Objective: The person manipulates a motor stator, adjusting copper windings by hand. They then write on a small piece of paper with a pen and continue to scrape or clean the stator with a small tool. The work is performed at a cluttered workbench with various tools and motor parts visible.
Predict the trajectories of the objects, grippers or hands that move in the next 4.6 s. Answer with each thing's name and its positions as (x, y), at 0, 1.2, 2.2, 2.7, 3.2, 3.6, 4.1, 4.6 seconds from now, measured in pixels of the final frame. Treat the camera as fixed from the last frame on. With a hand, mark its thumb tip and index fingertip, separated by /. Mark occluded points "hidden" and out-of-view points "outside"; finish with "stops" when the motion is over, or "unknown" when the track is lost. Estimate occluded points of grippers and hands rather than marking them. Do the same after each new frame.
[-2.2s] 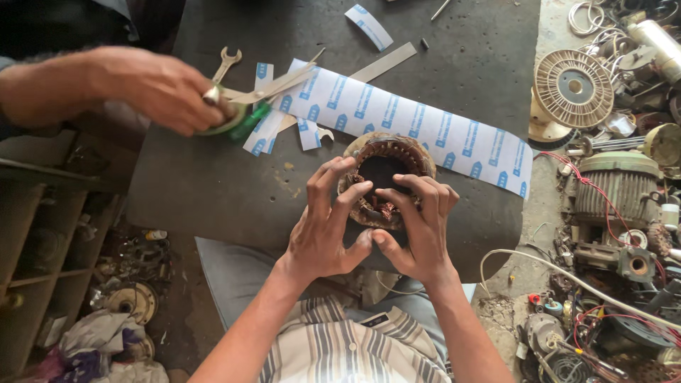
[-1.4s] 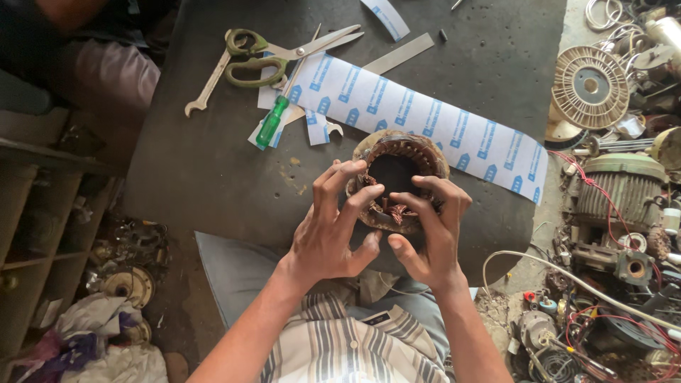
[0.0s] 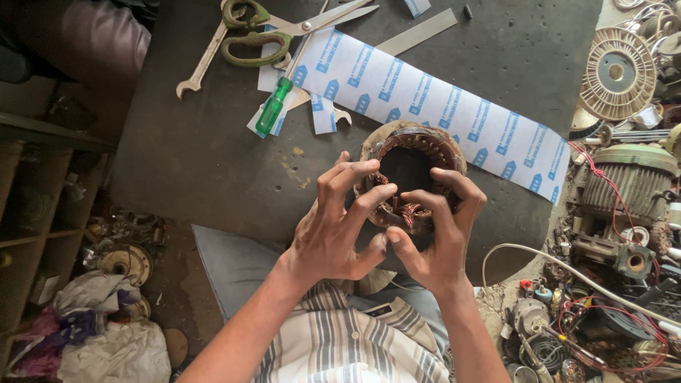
right hand: (386, 229)/(410, 199) (391, 229)/(414, 205) (383, 224)/(412, 200) (384, 223)/(411, 196) (388, 215)/(414, 206) (384, 216)/(408, 191) stops

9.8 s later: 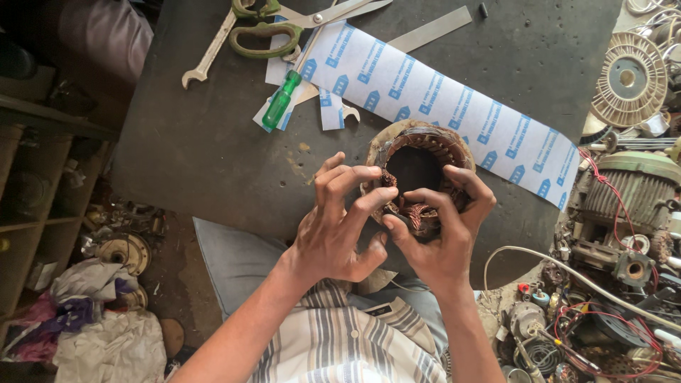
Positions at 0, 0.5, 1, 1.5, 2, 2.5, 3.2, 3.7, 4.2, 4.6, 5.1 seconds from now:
round motor stator with copper windings: (420, 177) (420, 176) (420, 176) (424, 177) (421, 175) (418, 175) (412, 176) (410, 176) (410, 176) (409, 177) (406, 180)
left hand: (381, 236)/(388, 189) (381, 236)/(388, 189) (385, 239)/(401, 203) (392, 233)/(397, 201) (391, 238)/(393, 197) (383, 235)/(382, 192) (380, 234)/(378, 194) (377, 233)/(379, 195) (375, 233)/(377, 195) stops
right hand: (384, 217)/(412, 200) (386, 218)/(415, 209) (389, 221)/(416, 209) (388, 221)/(416, 211) (385, 224)/(411, 214) (389, 231)/(407, 192) (389, 232)/(405, 198) (387, 231)/(406, 198) (385, 230)/(408, 212) (380, 229)/(403, 221) (380, 228)/(401, 224)

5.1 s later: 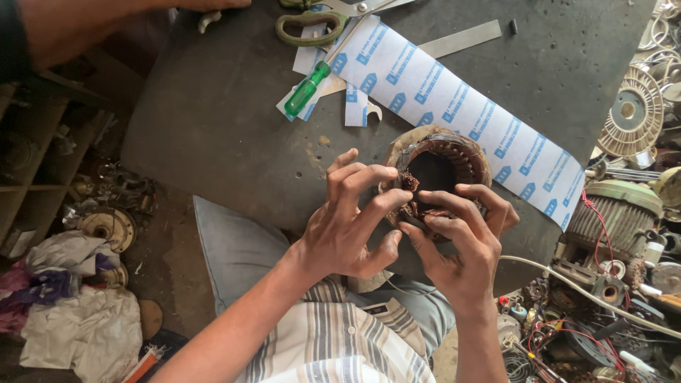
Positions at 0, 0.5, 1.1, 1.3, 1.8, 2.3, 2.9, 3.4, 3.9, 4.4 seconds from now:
round motor stator with copper windings: (436, 182) (436, 182) (435, 182) (434, 183) (433, 184) (433, 184) (433, 184) (435, 185) (438, 188) (454, 194)
left hand: (394, 233)/(403, 192) (394, 235)/(403, 194) (394, 235)/(405, 193) (394, 235)/(404, 195) (392, 236)/(402, 196) (391, 236)/(402, 195) (389, 236)/(401, 196) (390, 237)/(401, 196) (411, 227)/(420, 200) (427, 234)/(424, 210)
right hand: (402, 227)/(426, 225) (401, 228)/(425, 225) (401, 224)/(423, 194) (401, 225)/(416, 202) (400, 226)/(425, 210) (422, 213)/(440, 214) (424, 215)/(422, 206) (423, 219)/(430, 217) (427, 225)/(434, 223) (429, 228)/(441, 226)

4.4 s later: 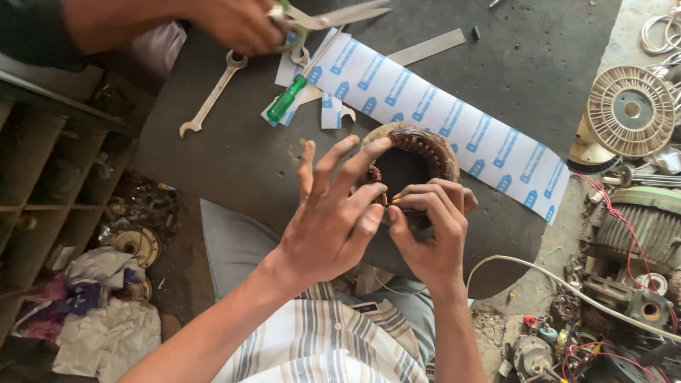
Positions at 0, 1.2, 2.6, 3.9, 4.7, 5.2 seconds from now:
round motor stator with copper windings: (408, 174) (402, 169) (401, 168) (400, 167) (393, 166) (391, 165)
left hand: (377, 208)/(379, 190) (359, 232)/(375, 200) (369, 239)/(387, 194) (352, 214)/(381, 190) (377, 240)/(390, 203) (372, 240)/(388, 201)
right hand: (391, 210)/(400, 206) (385, 220)/(390, 201) (387, 218)/(410, 187) (381, 217)/(393, 202) (400, 180)/(376, 184) (409, 190)/(377, 183)

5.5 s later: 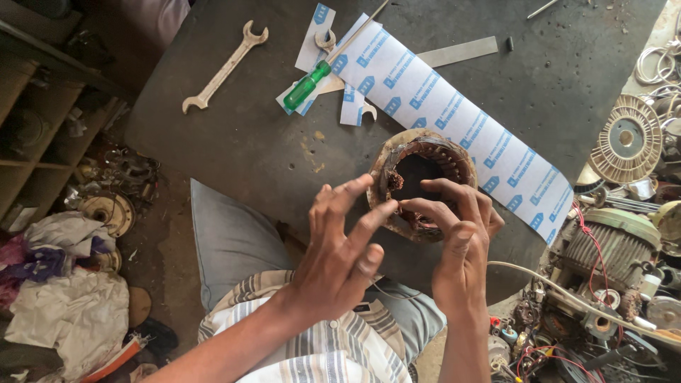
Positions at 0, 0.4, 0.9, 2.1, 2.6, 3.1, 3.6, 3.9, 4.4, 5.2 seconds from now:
left hand: (376, 248)/(392, 204) (388, 244)/(399, 203) (401, 261)/(406, 212) (391, 260)/(398, 202) (351, 211)/(365, 176) (328, 171)/(334, 148) (328, 173)/(330, 155) (328, 174)/(330, 156) (329, 175)/(329, 158) (328, 175)/(327, 161)
right hand: (463, 226)/(404, 203) (459, 248)/(410, 213) (448, 214)/(406, 195) (445, 211)/(405, 197) (459, 215)/(407, 200) (457, 216)/(409, 208) (447, 213)/(403, 199) (458, 218)/(407, 210) (438, 212)/(402, 197) (452, 218)/(408, 203)

